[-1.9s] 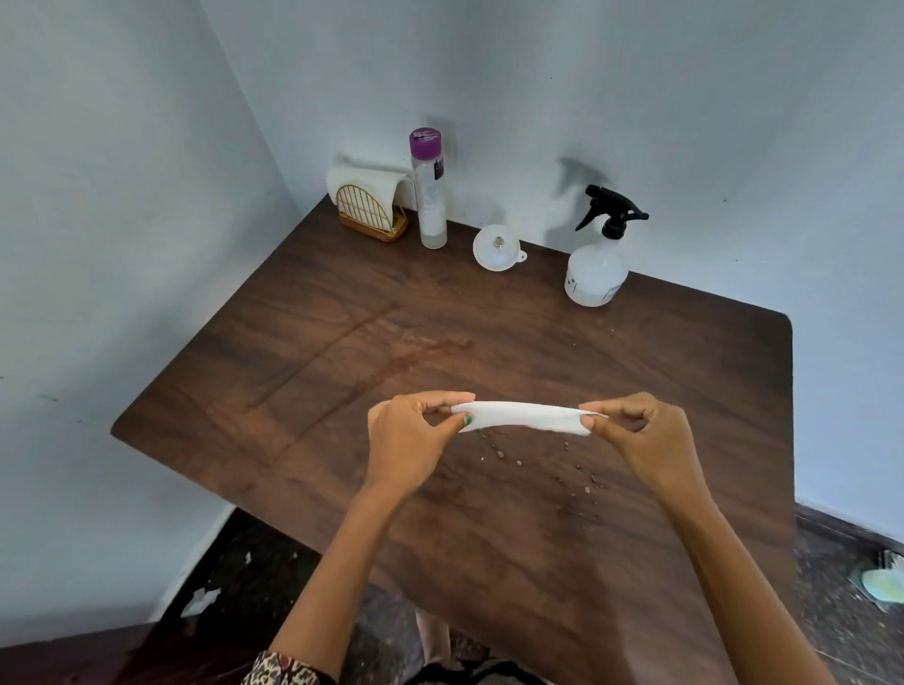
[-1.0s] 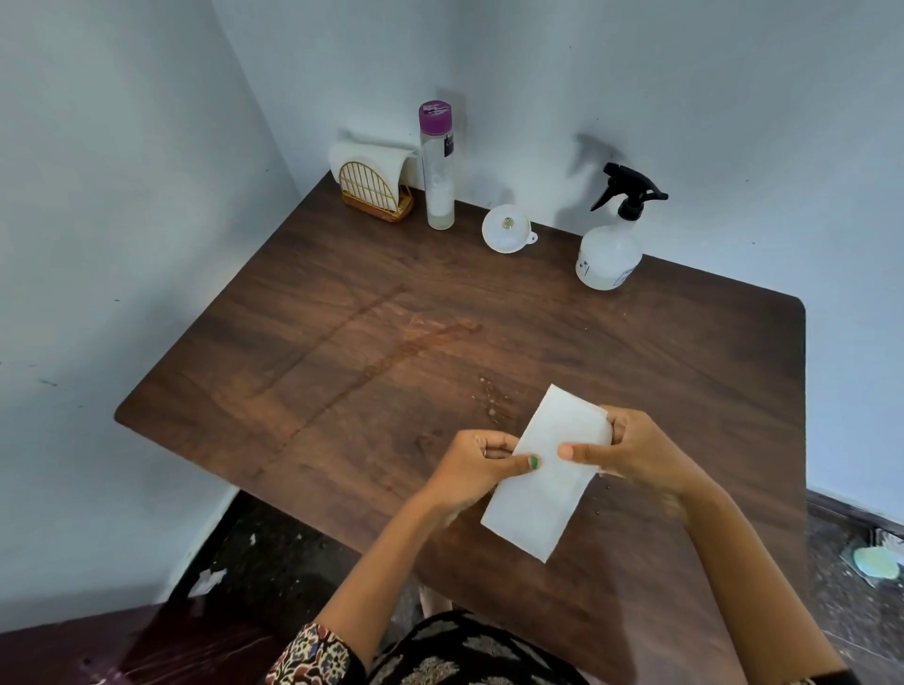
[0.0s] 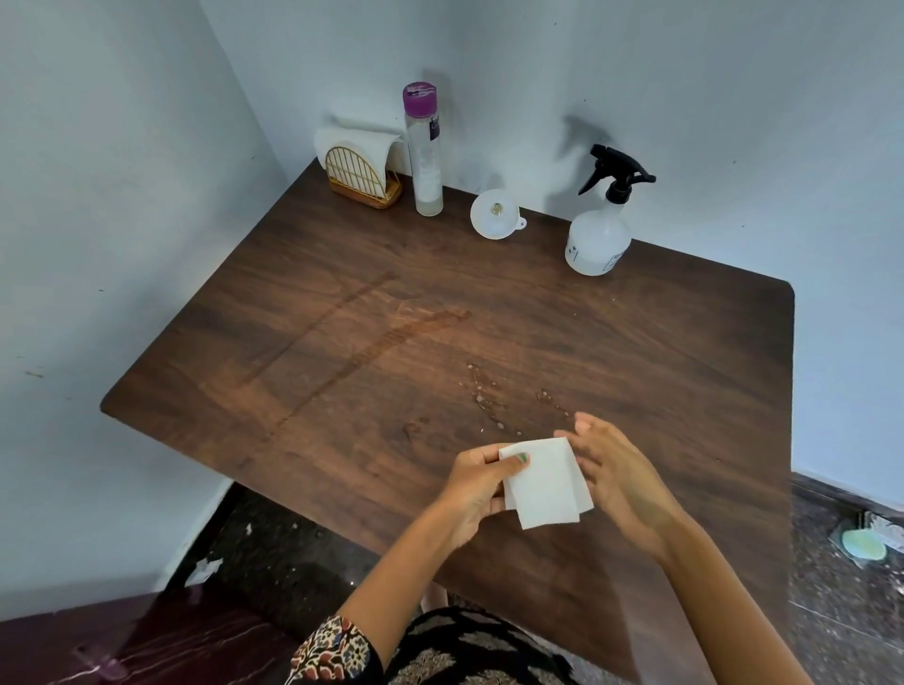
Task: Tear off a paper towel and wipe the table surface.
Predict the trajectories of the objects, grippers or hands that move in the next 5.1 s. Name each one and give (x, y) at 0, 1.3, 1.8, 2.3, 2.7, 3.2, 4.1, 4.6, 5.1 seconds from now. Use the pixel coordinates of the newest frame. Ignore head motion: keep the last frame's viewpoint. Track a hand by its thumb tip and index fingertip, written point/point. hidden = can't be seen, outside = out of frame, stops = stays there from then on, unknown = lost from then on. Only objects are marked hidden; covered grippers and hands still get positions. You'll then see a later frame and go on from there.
white paper towel sheet: (547, 483) (592, 324) (415, 515) (580, 377) (479, 501) (530, 465) (508, 472) (515, 433) (522, 472)
left hand: (526, 459)/(527, 449) (359, 414)/(339, 384) (359, 416)/(339, 384) (360, 415)/(340, 387) (362, 415)/(341, 386) (363, 416)/(340, 385) (499, 456)/(510, 447) (488, 443)/(494, 441) (511, 453)/(512, 460)
right hand: (571, 428)/(566, 414) (524, 365)/(515, 379) (422, 537)/(404, 524) (553, 401)/(556, 380) (495, 512)/(471, 494) (496, 488)/(498, 455) (503, 466)/(497, 452) (521, 456)/(525, 431) (539, 463)/(518, 457)

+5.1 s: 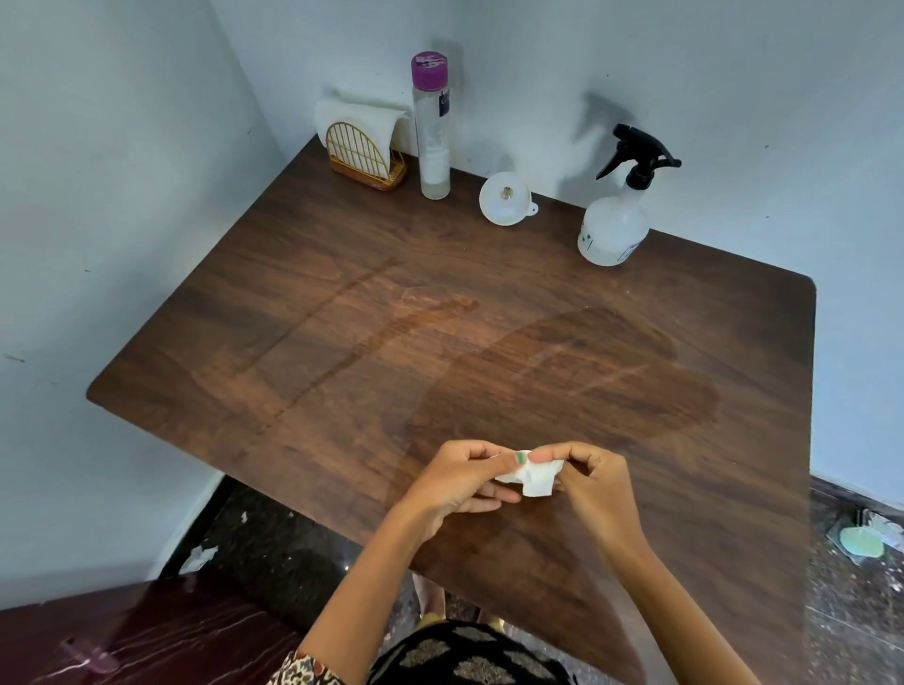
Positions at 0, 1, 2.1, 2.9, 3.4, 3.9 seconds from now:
white paper towel sheet: (534, 473) (634, 351) (637, 328) (612, 358) (682, 373) (417, 519)
left hand: (522, 453)/(522, 459) (364, 397)/(351, 369) stops
right hand: (551, 464)/(530, 457) (643, 376)/(641, 341) (623, 352)/(628, 328) (611, 392)/(613, 364) (668, 422)/(652, 387) (423, 582)/(397, 535)

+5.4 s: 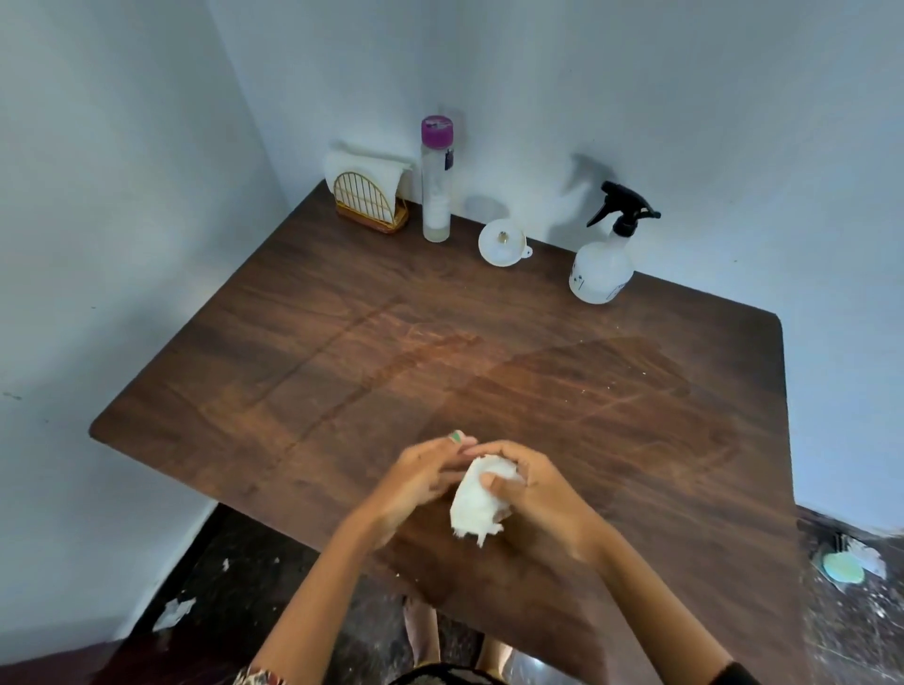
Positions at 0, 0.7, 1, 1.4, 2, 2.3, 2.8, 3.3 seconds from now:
white paper towel sheet: (479, 500) (482, 455) (514, 475) (621, 436) (618, 474) (617, 496) (613, 538) (694, 535)
left hand: (463, 438)/(477, 441) (479, 438)/(496, 443) (511, 465)/(524, 464) (528, 463)/(517, 452) (445, 496)/(411, 468) (439, 496)/(409, 470) (602, 523)/(613, 535) (697, 537)/(699, 544)
right hand: (475, 480)/(465, 460) (511, 465)/(490, 447) (536, 462)/(524, 439) (631, 436)/(622, 418) (556, 409)/(550, 420) (492, 650)/(485, 662) (621, 541)/(627, 534) (712, 536)/(703, 537)

